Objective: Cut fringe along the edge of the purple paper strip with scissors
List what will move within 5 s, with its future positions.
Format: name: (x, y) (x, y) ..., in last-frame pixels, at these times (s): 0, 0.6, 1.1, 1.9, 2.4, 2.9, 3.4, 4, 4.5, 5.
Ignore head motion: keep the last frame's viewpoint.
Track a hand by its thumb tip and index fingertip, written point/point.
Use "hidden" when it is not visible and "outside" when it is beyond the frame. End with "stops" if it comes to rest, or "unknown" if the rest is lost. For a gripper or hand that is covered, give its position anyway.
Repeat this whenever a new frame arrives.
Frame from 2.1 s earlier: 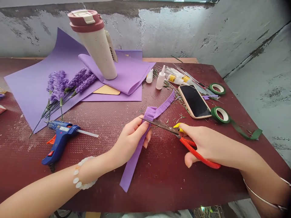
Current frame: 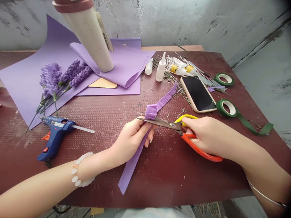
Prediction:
scissors with red and yellow handles: hidden (184, 130) (184, 130) (187, 134) (186, 135) (186, 134) (185, 132) (180, 129) (190, 136) (185, 133)
purple paper strip: (147, 128) (147, 129) (148, 129) (150, 133) (149, 133) (149, 133) (148, 130) (145, 126) (150, 130) (147, 126)
left hand: (155, 120)/(150, 133) (158, 122)/(150, 136) (158, 122)/(151, 136) (161, 125)/(161, 141) (160, 122)/(159, 138) (160, 122)/(158, 136) (161, 125)/(158, 135) (154, 118)/(148, 133) (161, 129)/(160, 142) (155, 122)/(156, 133)

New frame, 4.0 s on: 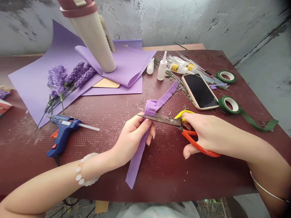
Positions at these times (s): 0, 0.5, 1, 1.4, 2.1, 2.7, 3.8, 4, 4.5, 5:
scissors with red and yellow handles: (183, 127) (192, 133) (188, 130) (184, 128) (184, 128) (190, 130) (189, 132) (187, 129) (182, 128) (182, 127)
purple paper strip: (148, 123) (153, 126) (150, 122) (148, 122) (148, 121) (150, 123) (152, 126) (152, 125) (147, 120) (150, 120)
left hand: (157, 115)/(151, 129) (164, 124)/(163, 137) (158, 118)/(158, 129) (157, 117)/(153, 131) (156, 117)/(152, 132) (154, 113)/(152, 135) (157, 115)/(160, 134) (156, 116)/(157, 131) (159, 115)/(148, 127) (157, 118)/(152, 131)
right hand: (178, 153)/(185, 132) (196, 163)/(191, 144) unknown

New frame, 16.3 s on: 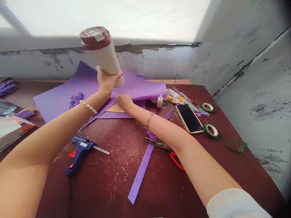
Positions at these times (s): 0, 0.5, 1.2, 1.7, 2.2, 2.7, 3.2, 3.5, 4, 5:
scissors with red and yellow handles: (169, 151) (169, 151) (168, 144) (174, 142) (185, 143) (186, 148) (189, 153) (185, 149) (185, 151) (182, 151)
purple paper strip: (150, 148) (150, 148) (150, 148) (150, 148) (157, 146) (156, 151) (156, 150) (154, 147) (155, 147) (153, 145)
white travel mug with red lid: (104, 57) (111, 76) (114, 82) stops
left hand: (120, 74)/(109, 71) (122, 90)/(113, 82) (139, 120)/(138, 122) (142, 120)/(139, 131) (166, 137)/(165, 147) (168, 148)/(167, 160) (165, 149)/(161, 161) (163, 145)/(160, 153) (166, 146)/(158, 157) (161, 146)/(158, 157)

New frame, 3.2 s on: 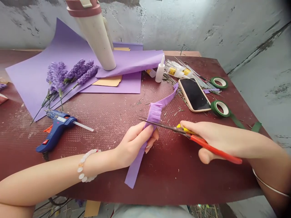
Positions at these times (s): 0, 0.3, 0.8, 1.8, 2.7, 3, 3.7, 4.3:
scissors with red and yellow handles: (190, 135) (185, 131) (184, 133) (181, 133) (182, 134) (186, 135) (189, 135) (189, 136)
purple paper strip: (150, 128) (147, 125) (149, 125) (147, 123) (147, 124) (152, 125) (154, 127) (154, 127)
left hand: (159, 123)/(154, 139) (158, 119)/(153, 130) (161, 120)/(150, 134) (156, 122)/(150, 134) (156, 122)/(153, 132) (155, 120)/(160, 135) (162, 122)/(163, 140) (163, 123)/(164, 139)
right hand: (185, 157)/(195, 138) (179, 152)/(186, 132) (174, 155)/(185, 132) (172, 141)/(188, 132) (177, 139)/(185, 134) (184, 154)/(193, 140) (193, 160)/(199, 140) (186, 154)/(199, 144)

